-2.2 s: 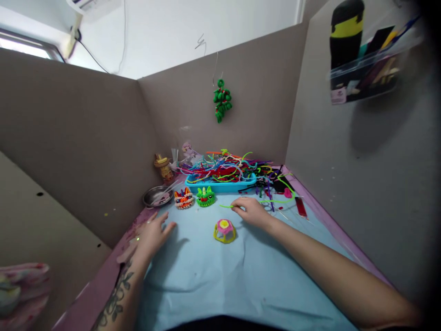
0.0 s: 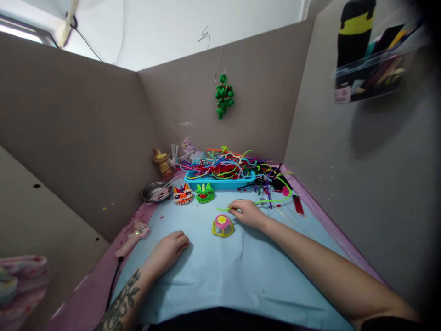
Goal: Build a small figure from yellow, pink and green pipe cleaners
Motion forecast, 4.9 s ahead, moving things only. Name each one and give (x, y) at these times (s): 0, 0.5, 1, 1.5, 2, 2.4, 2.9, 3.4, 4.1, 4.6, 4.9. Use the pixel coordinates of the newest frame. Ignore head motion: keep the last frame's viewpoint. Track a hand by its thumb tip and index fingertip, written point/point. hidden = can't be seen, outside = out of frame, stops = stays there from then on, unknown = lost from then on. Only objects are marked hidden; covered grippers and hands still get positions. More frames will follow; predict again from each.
pink and yellow pipe-cleaner figure: (223, 225) (223, 225) (223, 225) (225, 225) (218, 210) (220, 210) (222, 204) (215, 202) (216, 205) stops
left hand: (187, 243)/(190, 248) (174, 224)/(173, 223) (181, 226)/(187, 224) (226, 237)/(222, 213) (215, 209)/(212, 198) (219, 212)/(213, 200) (216, 206)/(211, 199) (215, 206)/(208, 195) (210, 202)/(210, 198) (212, 205)/(209, 202) (212, 205)/(209, 201)
right hand: (230, 210)/(227, 211) (231, 210)/(227, 212) (231, 210)/(228, 211) (230, 211)/(227, 212) (227, 209)/(225, 211) (225, 211)/(223, 212) (227, 209)/(224, 210) (233, 199)/(229, 203) (227, 207)/(224, 207) stops

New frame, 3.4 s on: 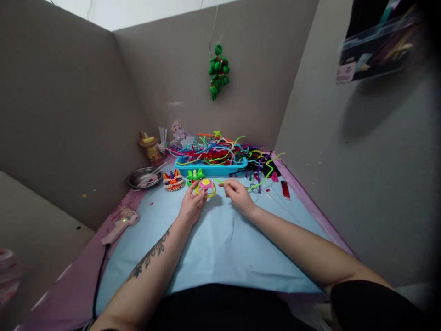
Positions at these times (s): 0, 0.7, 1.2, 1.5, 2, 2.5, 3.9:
right hand: (224, 184)/(220, 189) (218, 193)/(215, 193) (219, 195)/(215, 196) (218, 195)/(214, 196) (216, 196)/(213, 196) (217, 193)/(214, 193) (217, 194)/(215, 193)

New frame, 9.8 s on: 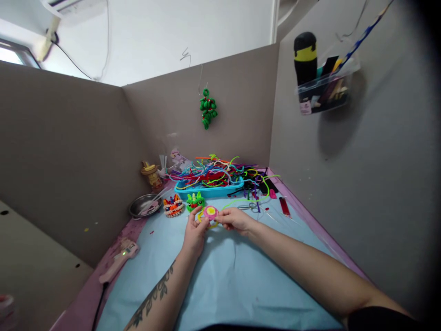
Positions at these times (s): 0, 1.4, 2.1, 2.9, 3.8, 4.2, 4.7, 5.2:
long lime-green pipe cleaner: (258, 201) (259, 200) (259, 202) (251, 196) (249, 189) (251, 193) (253, 199) (253, 199)
left hand: (208, 218)/(202, 207) (211, 220)/(202, 205) (215, 223)/(203, 205) (210, 219)/(208, 217) (212, 221)/(211, 214) (211, 220)/(210, 212) (211, 219)/(212, 214) (212, 219)/(213, 215)
right hand: (215, 218)/(219, 222) (215, 219)/(217, 220) (214, 221)/(218, 223) (214, 216)/(212, 216) (219, 212)/(218, 214) (219, 212)/(215, 212) (216, 219)/(212, 218) (215, 217)/(214, 219)

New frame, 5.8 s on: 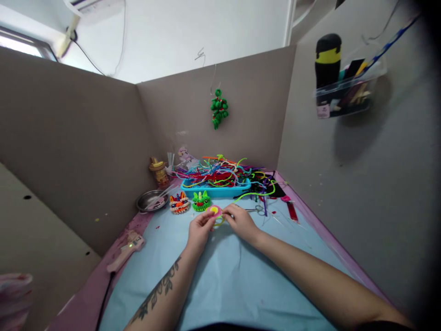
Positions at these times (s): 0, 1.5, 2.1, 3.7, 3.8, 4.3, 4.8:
long lime-green pipe cleaner: (256, 194) (241, 191) (242, 189) (262, 182) (260, 182) (265, 188) (221, 163)
pink and yellow pipe-cleaner figure: (216, 215) (202, 206) (186, 205) (214, 213) (214, 213) (214, 210) (207, 205)
left hand: (217, 218)/(215, 212) (197, 211)/(195, 206) (186, 207)/(181, 204) (210, 217)/(209, 212) (211, 218)/(209, 212) (214, 221)/(213, 210) (207, 214)/(203, 205)
right hand: (224, 215)/(221, 216) (263, 187)/(256, 181) (286, 177)/(285, 177) (226, 207)/(224, 210) (225, 208)/(222, 211) (220, 219)/(217, 212) (220, 219)/(220, 212)

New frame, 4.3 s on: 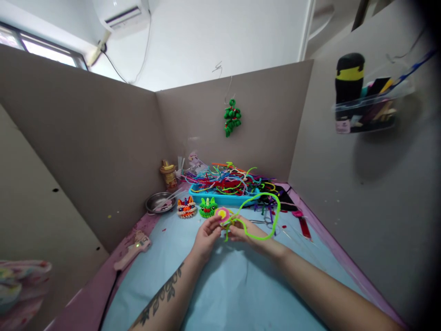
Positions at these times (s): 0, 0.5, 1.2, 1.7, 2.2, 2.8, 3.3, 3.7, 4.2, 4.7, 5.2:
long lime-green pipe cleaner: (278, 200) (233, 171) (254, 206) (242, 211) (249, 207) (243, 212) (234, 222) (227, 233) (225, 234) (213, 244) (198, 242)
pink and yellow pipe-cleaner figure: (223, 218) (216, 212) (218, 218) (213, 215) (223, 220) (224, 222) (224, 222) (220, 219) (219, 218) stops
left hand: (223, 229)/(221, 217) (215, 221)/(211, 211) (219, 223)/(211, 217) (213, 220)/(206, 214) (223, 226)/(215, 211) (223, 227)/(223, 217) (228, 231)/(223, 215) (225, 231)/(221, 216) (224, 229)/(220, 215) (223, 227)/(216, 211) (223, 227)/(214, 211)
right hand: (229, 227)/(225, 220) (228, 227)/(228, 220) (229, 237)/(218, 237) (232, 224)/(230, 234) (236, 215)/(238, 218) (234, 217)/(236, 223) (227, 225)/(232, 234) (227, 237)/(229, 230) (223, 244)/(226, 234) (216, 271)/(209, 269) (234, 219)/(232, 223)

